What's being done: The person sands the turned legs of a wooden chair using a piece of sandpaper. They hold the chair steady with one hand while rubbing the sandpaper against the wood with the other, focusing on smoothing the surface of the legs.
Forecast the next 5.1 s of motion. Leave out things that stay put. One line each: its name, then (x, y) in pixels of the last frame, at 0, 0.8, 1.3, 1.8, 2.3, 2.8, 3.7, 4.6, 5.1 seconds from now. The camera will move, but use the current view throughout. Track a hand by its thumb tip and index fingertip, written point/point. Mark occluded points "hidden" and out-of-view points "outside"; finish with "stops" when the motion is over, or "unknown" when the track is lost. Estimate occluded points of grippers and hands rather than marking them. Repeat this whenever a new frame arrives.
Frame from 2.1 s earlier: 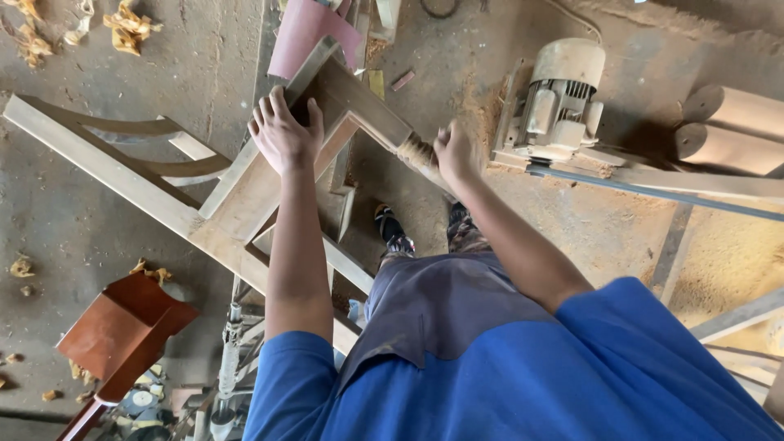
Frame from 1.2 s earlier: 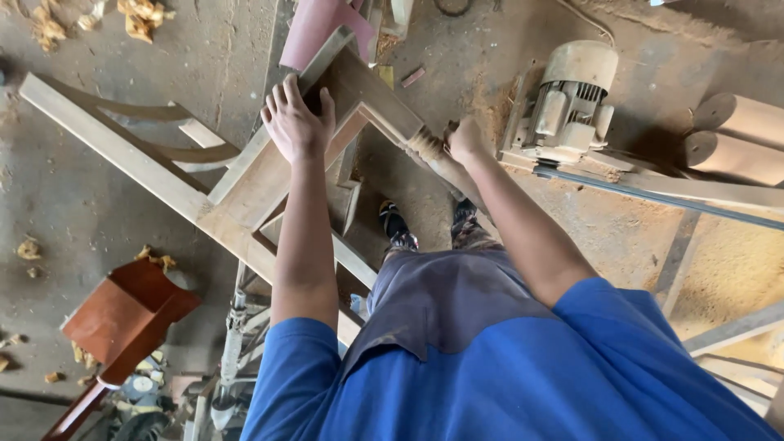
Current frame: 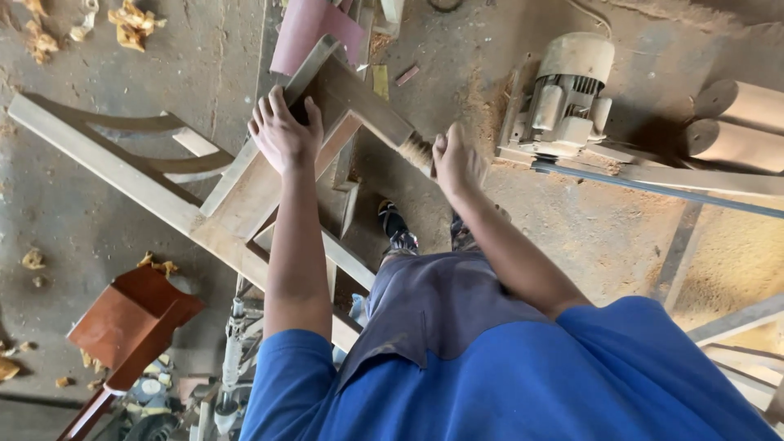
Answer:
small folded piece of reddish sandpaper: (436, 154) (431, 155) (409, 153) (408, 169) (407, 185) (399, 195) (423, 174) (430, 161) (450, 165)
left hand: (309, 104)/(282, 92) (311, 104)/(283, 93) (348, 168)/(312, 180) (465, 174)/(434, 178) (463, 174)/(443, 184) (459, 177)/(449, 186) stops
right hand: (439, 136)/(448, 144) (438, 135)/(448, 155) (410, 173)/(414, 164) (387, 181)/(390, 178) (412, 185)/(408, 184) (400, 198)/(394, 191) (418, 179)/(422, 170) (417, 167)/(419, 161) (488, 150)/(425, 170)

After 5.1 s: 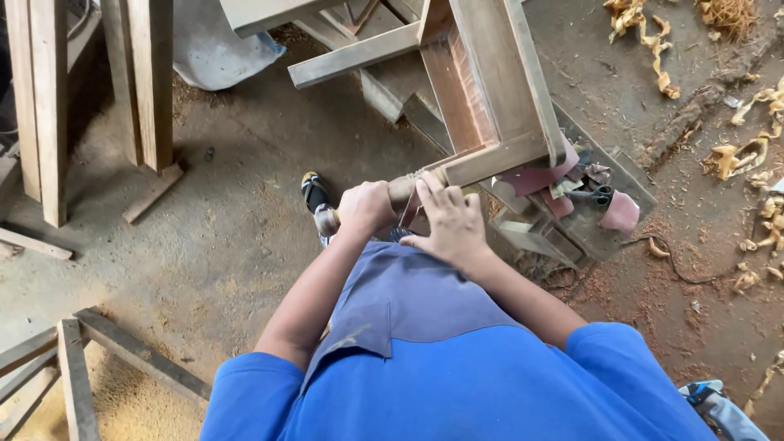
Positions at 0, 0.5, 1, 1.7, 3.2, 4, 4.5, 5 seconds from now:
small folded piece of reddish sandpaper: (412, 206) (418, 205) (408, 205) (407, 202) (429, 227) (423, 215) (438, 220) (439, 230)
left hand: (391, 211)/(384, 201) (394, 212)/(385, 200) (396, 209)/(384, 201) (388, 207)/(384, 199) (394, 210)/(385, 198) (392, 214)/(384, 200) (392, 212)/(385, 200) (393, 210)/(389, 183)
right hand: (406, 244)/(421, 182) (418, 204)/(410, 180) (399, 205)/(404, 174) (402, 194)/(403, 170) (425, 226)/(421, 201) (416, 219)/(411, 198) (434, 221)/(427, 200) (438, 238)/(432, 223)

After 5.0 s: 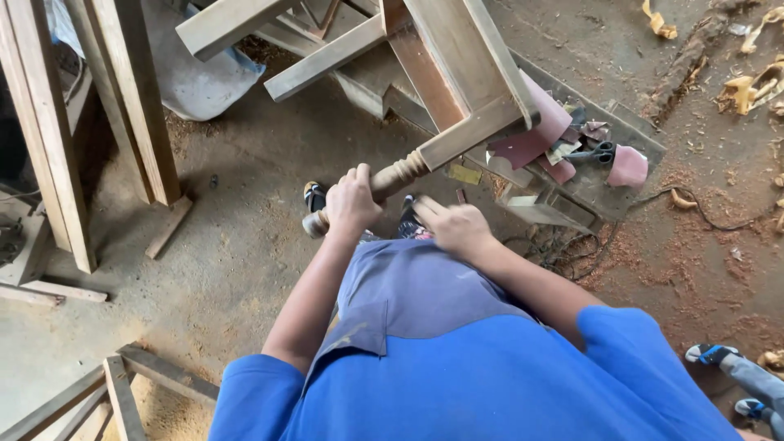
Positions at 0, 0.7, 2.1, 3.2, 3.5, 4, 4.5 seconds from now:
small folded piece of reddish sandpaper: (423, 213) (416, 197) hidden (407, 162) (409, 165) (406, 152) (409, 171)
left hand: (376, 202)/(367, 176) (359, 218)/(350, 221) (352, 217)/(349, 210) (398, 195)/(384, 183) (377, 200)/(367, 194) stops
right hand: (422, 222)/(415, 208) (408, 199)/(396, 179) (392, 163)/(400, 165) (394, 165)/(401, 153) (399, 163)/(409, 163) (394, 148)/(404, 151) (401, 168)/(408, 170)

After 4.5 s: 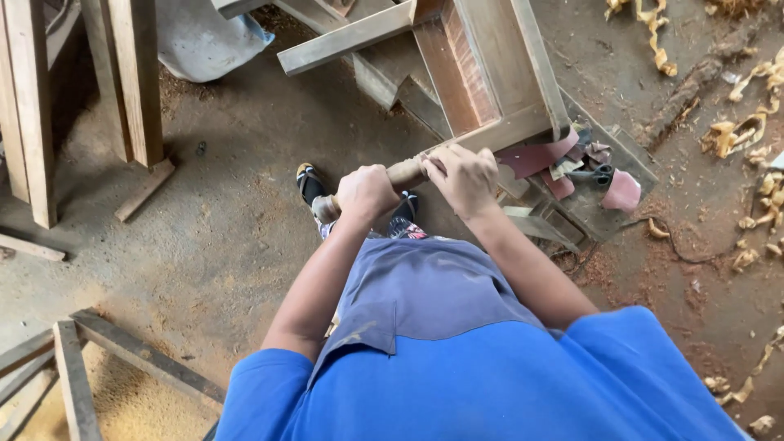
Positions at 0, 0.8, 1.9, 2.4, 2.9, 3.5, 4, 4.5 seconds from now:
small folded piece of reddish sandpaper: (435, 165) (428, 158) (456, 183) (437, 161) (427, 167) (419, 176) (412, 183) (418, 195)
right hand: (426, 162)/(434, 164) (421, 156)/(429, 160) (444, 179)/(448, 180) (425, 155)/(433, 160) (418, 163)/(425, 166) (400, 172)/(408, 152) (410, 182)/(412, 162) (408, 164)/(407, 152)

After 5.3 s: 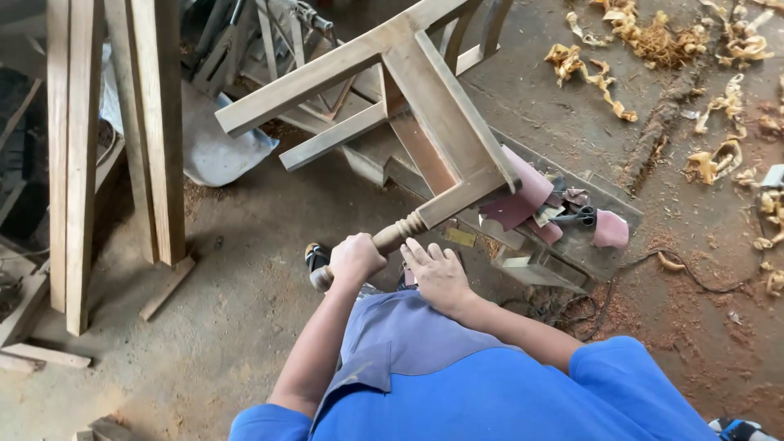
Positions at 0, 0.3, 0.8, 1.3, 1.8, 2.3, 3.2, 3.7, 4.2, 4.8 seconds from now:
small folded piece of reddish sandpaper: (410, 272) (416, 257) (417, 253) (410, 244) (469, 244) hidden hidden hidden (431, 224) (437, 187)
left hand: (378, 255)/(372, 251) (378, 258)/(371, 252) (381, 256)/(373, 252) (382, 258)/(372, 253) (426, 245)/(412, 242) (384, 260)/(377, 251) (392, 264)/(379, 250) (381, 258)/(374, 248) (399, 248)/(395, 212) (425, 177)/(427, 176)
right hand: (419, 269)/(403, 247) (417, 260)/(409, 235) (412, 263)/(408, 240) (405, 251)/(401, 228) (469, 245)/(461, 239) (409, 251)/(413, 250) (414, 248)/(413, 254) (424, 244)/(418, 250) (423, 237)/(434, 227) (442, 198)/(450, 199)

